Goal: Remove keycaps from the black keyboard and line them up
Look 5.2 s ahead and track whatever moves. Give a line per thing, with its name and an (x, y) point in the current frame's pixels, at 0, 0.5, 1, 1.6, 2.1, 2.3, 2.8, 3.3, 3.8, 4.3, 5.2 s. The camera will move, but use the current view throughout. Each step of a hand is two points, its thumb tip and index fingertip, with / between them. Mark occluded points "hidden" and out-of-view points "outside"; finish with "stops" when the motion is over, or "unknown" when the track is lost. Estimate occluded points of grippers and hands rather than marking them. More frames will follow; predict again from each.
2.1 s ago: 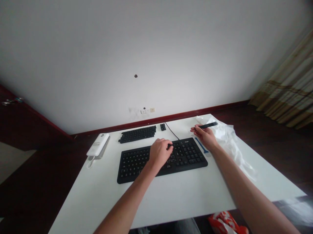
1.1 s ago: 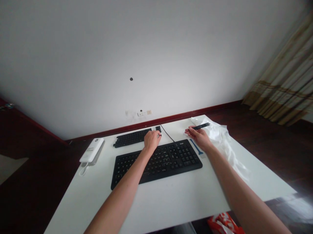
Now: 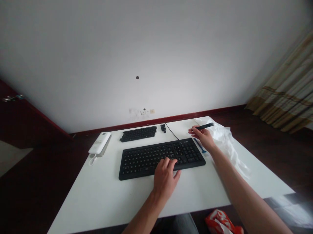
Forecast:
black pen-shaped prying tool: (204, 126) (196, 148) (187, 149) (181, 153) (184, 152) (189, 152) (199, 126) (207, 127) stops
black keycap: hidden hidden hidden hidden hidden (179, 164) (176, 166) (174, 163) (163, 138) (163, 134) (163, 134)
left hand: (178, 172)/(177, 162) (179, 170)/(178, 163) (178, 169)/(178, 164) (174, 176)/(179, 169) (176, 176)/(180, 164) (176, 175)/(181, 164) (176, 168)/(178, 161) (177, 161)/(177, 160) (164, 138)/(164, 137) (163, 135)/(163, 133) (183, 170)/(181, 160)
right hand: (193, 127)/(193, 128) (181, 152)/(183, 151) (177, 156)/(178, 155) (176, 161)/(176, 162) (178, 163)/(178, 162) (181, 161)/(180, 162) (187, 131)/(187, 131) (196, 127)/(196, 128) stops

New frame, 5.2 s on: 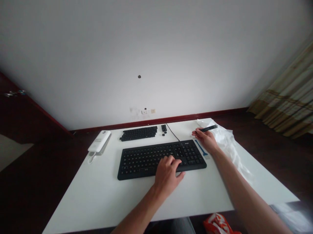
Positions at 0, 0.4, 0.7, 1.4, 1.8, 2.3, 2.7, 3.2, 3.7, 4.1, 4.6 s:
black pen-shaped prying tool: (208, 129) (203, 139) (196, 150) (202, 138) stops
left hand: (184, 172)/(181, 162) (184, 172)/(182, 163) (184, 170)/(182, 164) outside outside outside outside outside unknown
right hand: (196, 130)/(196, 130) (189, 142)/(190, 142) (184, 155)/(186, 153) (190, 139)/(191, 141) (193, 139)/(194, 141) stops

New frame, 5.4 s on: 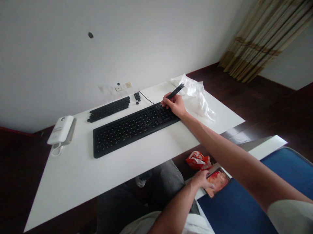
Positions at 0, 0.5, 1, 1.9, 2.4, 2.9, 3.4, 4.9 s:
black pen-shaped prying tool: (175, 92) (174, 93) (174, 93) (166, 85) (160, 90) (155, 103) (154, 104) (162, 106)
left hand: (218, 192)/(210, 174) (219, 191)/(210, 174) (215, 181)/(216, 175) (130, 109)/(132, 108) (160, 128)/(155, 123) (161, 130)/(157, 123) (161, 130)/(156, 125) (158, 128)/(160, 126)
right hand: (162, 99)/(164, 101) (162, 99)/(164, 101) (162, 99)/(164, 101) (154, 93)/(156, 94) (151, 103)/(154, 103) (153, 117)/(153, 116) (153, 119)/(154, 118) (159, 119)/(157, 120)

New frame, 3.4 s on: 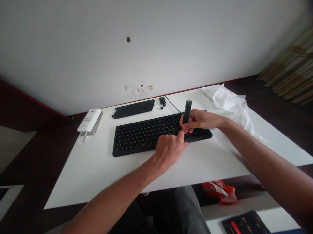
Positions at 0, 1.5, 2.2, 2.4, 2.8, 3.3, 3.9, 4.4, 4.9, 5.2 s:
black pen-shaped prying tool: (187, 113) (196, 117) (209, 93) (212, 94) (217, 92) (218, 92) (217, 92) (217, 92) (217, 93) (214, 93)
black keycap: hidden (185, 135) (174, 130) (164, 122) (165, 108) (168, 107) (166, 107) stops
left hand: (186, 144)/(181, 137) (184, 140)/(185, 138) (177, 132)/(176, 127) (168, 123)/(166, 120) (169, 110)/(167, 108) (169, 110)/(167, 106) (166, 108)/(165, 108) (164, 107)/(164, 106) (181, 116)/(178, 114) (194, 147)/(187, 136)
right hand: (183, 130)/(182, 129) (190, 132)/(186, 131) (191, 98)/(191, 99) (194, 97)/(195, 98) (199, 94)/(199, 97) (200, 94)/(200, 96) (199, 94)/(199, 96) (199, 94)/(199, 96) (199, 95)/(199, 97) (198, 94)/(197, 98)

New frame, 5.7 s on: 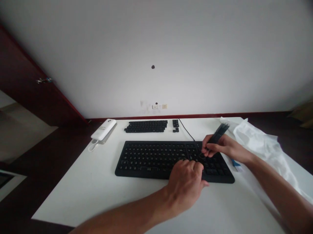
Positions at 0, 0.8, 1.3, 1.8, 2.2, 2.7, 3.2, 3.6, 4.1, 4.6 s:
black pen-shaped prying tool: (217, 136) (213, 152) (219, 153) (232, 127) (240, 127) stops
black keycap: hidden hidden (204, 171) (203, 172) (192, 158) (184, 129) (181, 130) stops
left hand: (210, 187)/(202, 172) (200, 181)/(203, 172) (201, 179)/(202, 182) (204, 175)/(204, 177) (191, 158)/(196, 154) (186, 132)/(191, 126) (184, 131)/(189, 121) (192, 165)/(189, 145) (188, 165)/(186, 144) (191, 158)/(186, 144)
right hand: (205, 145)/(204, 148) (203, 166)/(201, 166) (211, 170)/(206, 169) (212, 130)/(210, 130) (219, 125)/(218, 126) (220, 124)/(218, 127) (220, 124)/(217, 127) (219, 124)/(217, 127) (216, 126)/(219, 126) (217, 123)/(220, 125)

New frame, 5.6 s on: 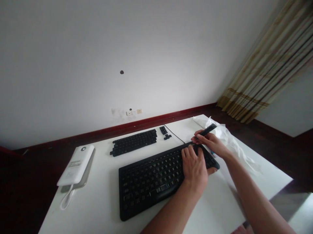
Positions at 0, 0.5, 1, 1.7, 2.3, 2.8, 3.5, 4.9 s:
black pen-shaped prying tool: (206, 131) (204, 134) (202, 136) (204, 138) (209, 132) (207, 132) (205, 134) (204, 136)
left hand: (216, 168)/(200, 150) (216, 167)/(203, 152) (221, 176)/(211, 155) (221, 178)/(216, 154) (219, 179)/(215, 154) (218, 175)/(212, 155) (215, 171)/(215, 162) (216, 172)/(214, 160)
right hand: (198, 135)/(195, 135) (196, 141)/(195, 142) (195, 146)/(193, 147) (199, 147)/(194, 147) (201, 139)/(197, 139) (199, 139)/(196, 139) (198, 141)/(195, 143) (199, 144)/(195, 145)

